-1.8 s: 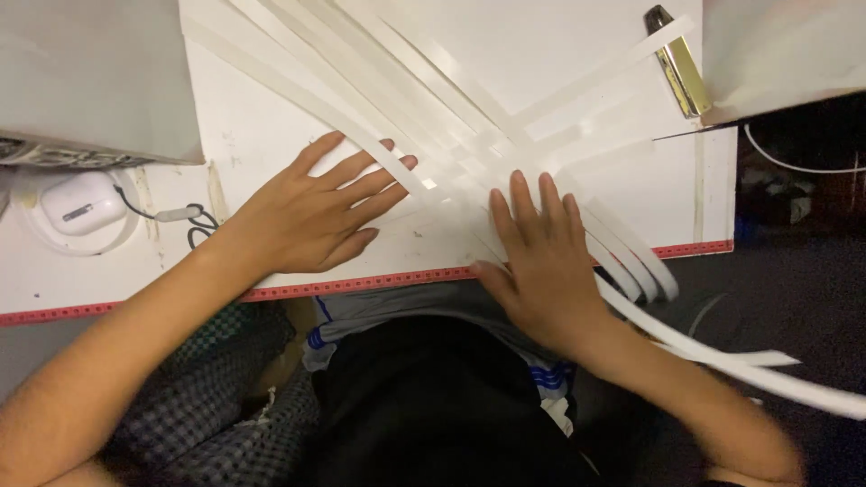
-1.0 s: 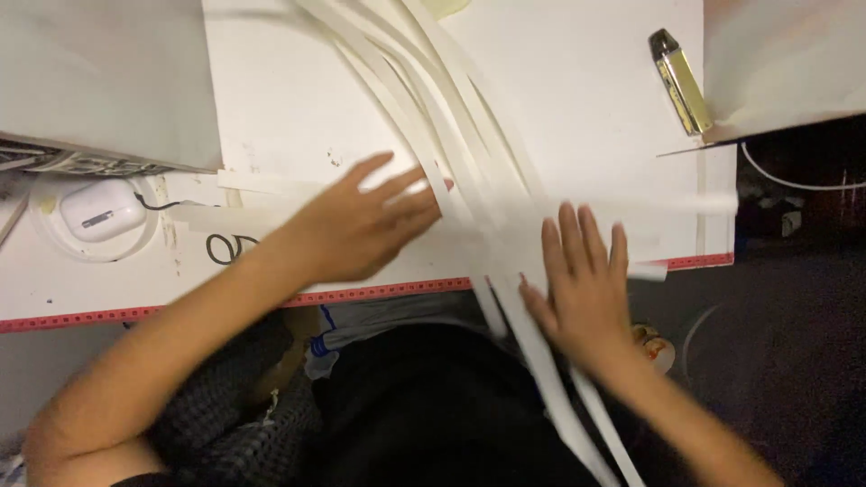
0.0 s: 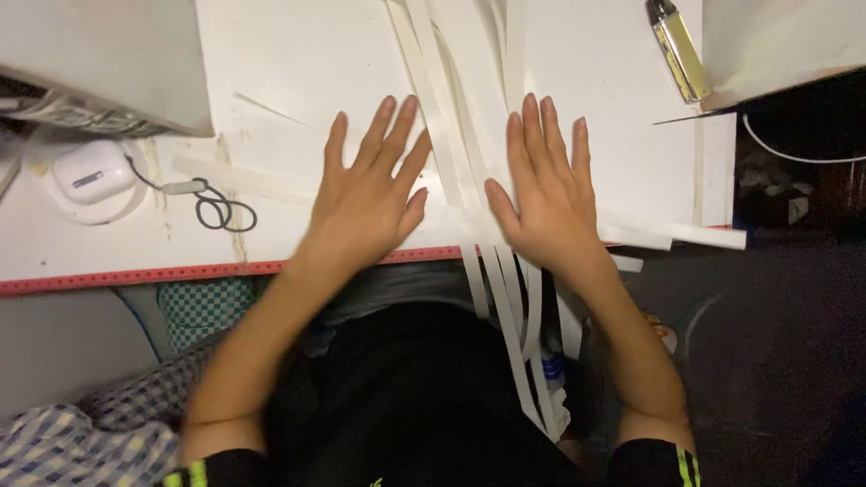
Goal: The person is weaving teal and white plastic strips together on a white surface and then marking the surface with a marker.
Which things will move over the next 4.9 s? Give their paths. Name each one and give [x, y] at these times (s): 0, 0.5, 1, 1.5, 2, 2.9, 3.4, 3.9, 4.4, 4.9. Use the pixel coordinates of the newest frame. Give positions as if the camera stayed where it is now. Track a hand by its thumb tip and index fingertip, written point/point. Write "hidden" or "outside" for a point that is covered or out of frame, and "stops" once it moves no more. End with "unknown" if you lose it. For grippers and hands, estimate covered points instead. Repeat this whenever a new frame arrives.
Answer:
woven white plastic strips: [494, 203] [494, 199] [512, 192] [526, 186] [525, 170] [533, 167] [532, 169] [546, 160] stops
white earbud case with lanyard: [91, 170] [91, 170] [91, 170] [91, 170] [91, 170] [91, 170] [91, 170] [91, 170] [75, 173] [66, 175]
left hand: [425, 190]/[430, 133] [428, 186]/[395, 121] [430, 172]/[400, 119] [349, 206]/[333, 161] [339, 201]/[329, 167] [346, 200]/[333, 168] [365, 209]/[346, 196] [376, 202]/[361, 184] [224, 212]/[201, 198] [141, 255]/[149, 206]
right hand: [488, 180]/[510, 117] [474, 226]/[488, 165] [429, 227]/[443, 169] [450, 208]/[451, 150] [447, 204]/[445, 149] [449, 193]/[445, 147] [457, 187]/[447, 142] [467, 187]/[456, 143] [481, 183]/[468, 140] [479, 178]/[466, 135]

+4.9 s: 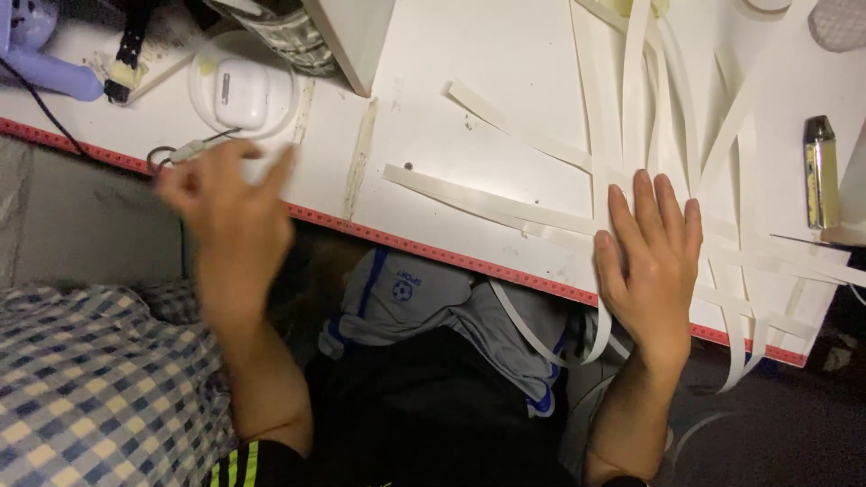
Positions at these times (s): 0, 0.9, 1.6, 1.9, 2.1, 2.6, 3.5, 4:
left hand: [271, 188]/[300, 147] [383, 157]/[369, 103] [370, 132]/[382, 92] [366, 112]/[378, 103] [360, 105]/[374, 101] [361, 91]/[362, 91] [329, 127]/[378, 89] [339, 130]/[370, 101]

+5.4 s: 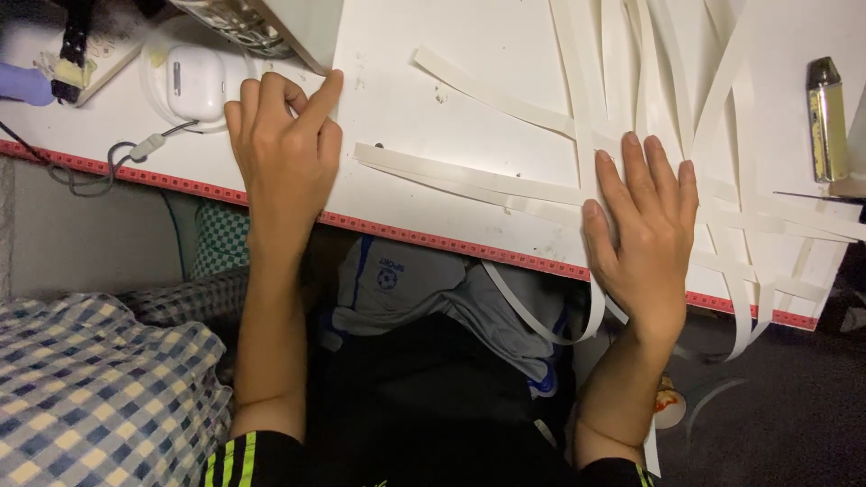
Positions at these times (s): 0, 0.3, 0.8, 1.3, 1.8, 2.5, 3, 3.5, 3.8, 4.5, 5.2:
woven white plastic strips: [655, 203] [655, 203] [655, 203] [655, 203] [657, 215] [615, 221] [615, 216] [619, 212] [623, 212] [605, 211] [615, 206]
left hand: [310, 111]/[338, 68] [314, 93]/[325, 90] [292, 83]/[320, 78] [335, 144]/[333, 82] [383, 162]/[403, 152] [312, 187]/[327, 190] [319, 213]/[331, 211] [328, 217]/[344, 203] [332, 211]/[349, 206] [341, 210]/[354, 204] [353, 216]/[354, 202]
right hand: [593, 201]/[598, 154] [593, 201]/[597, 154] [593, 201]/[598, 156] [593, 201]/[597, 157] [610, 200]/[604, 173] [463, 228]/[450, 191] [465, 232]/[449, 192] [474, 233]/[455, 193] [474, 236]/[455, 194] [368, 190]/[342, 176] [355, 191]/[329, 186]

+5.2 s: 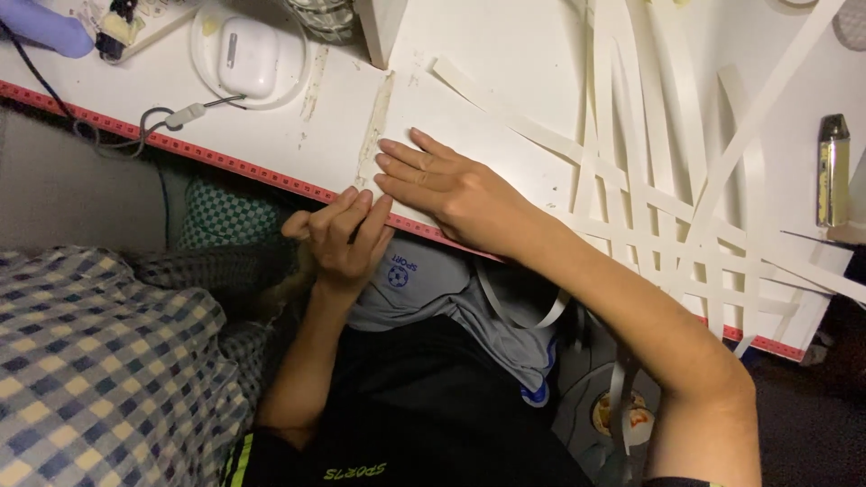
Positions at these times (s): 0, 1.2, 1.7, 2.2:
woven white plastic strips: [658, 233] [649, 232] [655, 235] [652, 258]
left hand: [387, 214]/[389, 201] [371, 184]/[385, 197] [376, 179]/[382, 193] [380, 201]/[389, 194]
right hand: [400, 190]/[375, 182] [402, 212]/[376, 170] [410, 211]/[384, 169] unknown

